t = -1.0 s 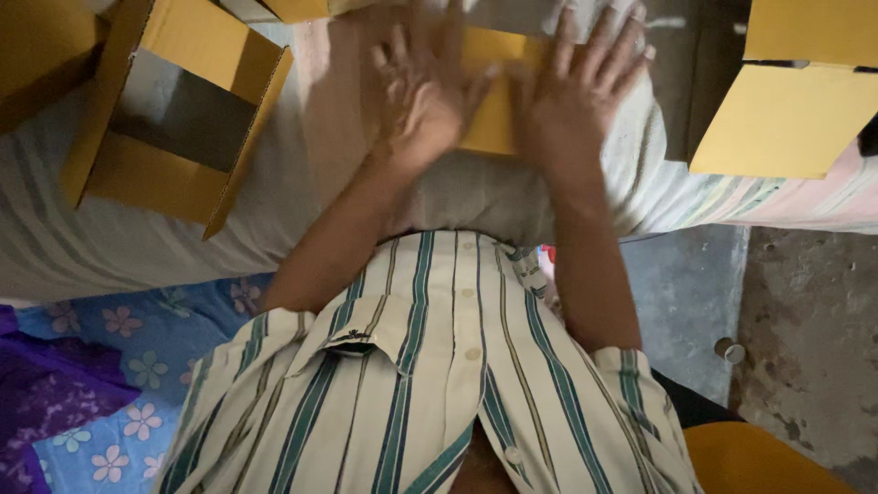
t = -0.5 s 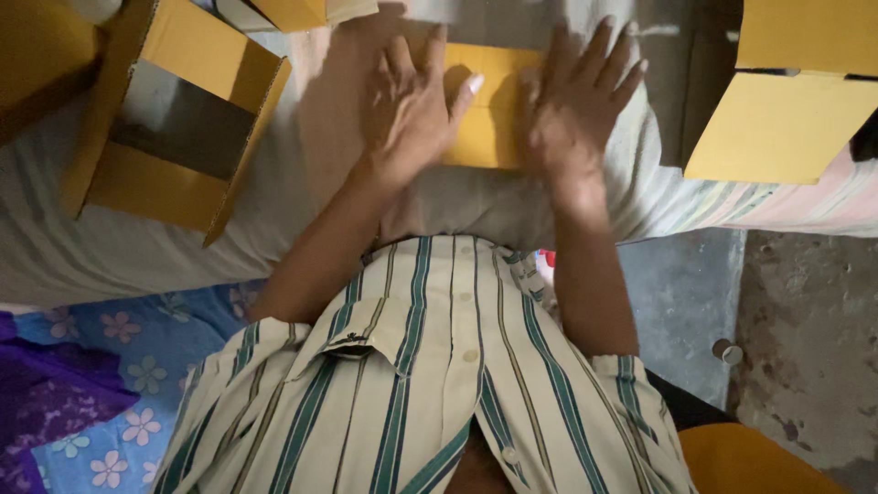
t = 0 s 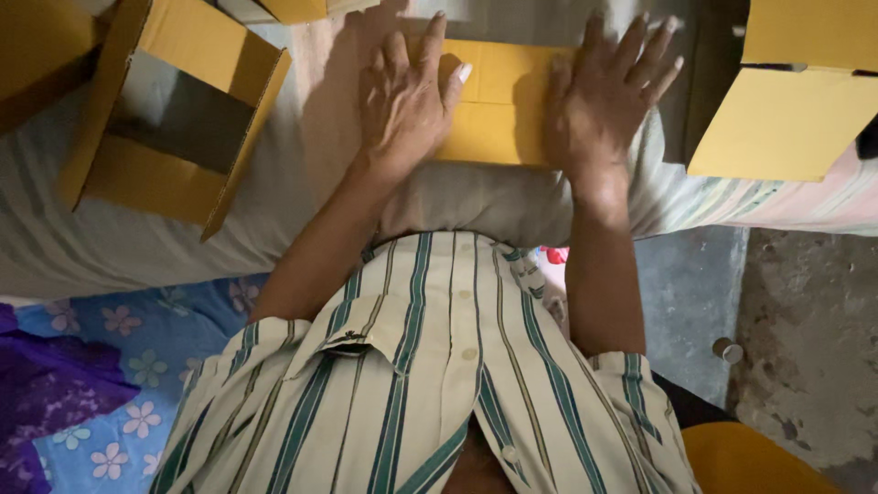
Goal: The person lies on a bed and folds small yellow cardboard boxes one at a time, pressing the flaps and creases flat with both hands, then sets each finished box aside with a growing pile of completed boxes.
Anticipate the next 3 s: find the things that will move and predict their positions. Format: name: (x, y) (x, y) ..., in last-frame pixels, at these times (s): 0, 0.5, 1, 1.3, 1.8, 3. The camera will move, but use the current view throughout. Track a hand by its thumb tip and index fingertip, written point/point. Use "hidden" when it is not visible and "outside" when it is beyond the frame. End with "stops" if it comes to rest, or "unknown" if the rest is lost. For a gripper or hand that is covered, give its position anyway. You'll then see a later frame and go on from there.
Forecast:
small yellow cardboard box: (495, 104) (498, 106) (499, 105) (484, 30) (502, 83) (500, 109)
left hand: (470, 64)/(436, 1) (454, 173)/(463, 45) (434, 179)/(473, 59) (433, 139)/outside (432, 156)/(477, 47) (443, 108)/(406, 33)
right hand: (546, 55)/outside (553, 76)/(595, 27) (492, 126)/(530, 63) (670, 94)/(809, 49) (474, 122)/(503, 53) (587, 111)/(592, 78)

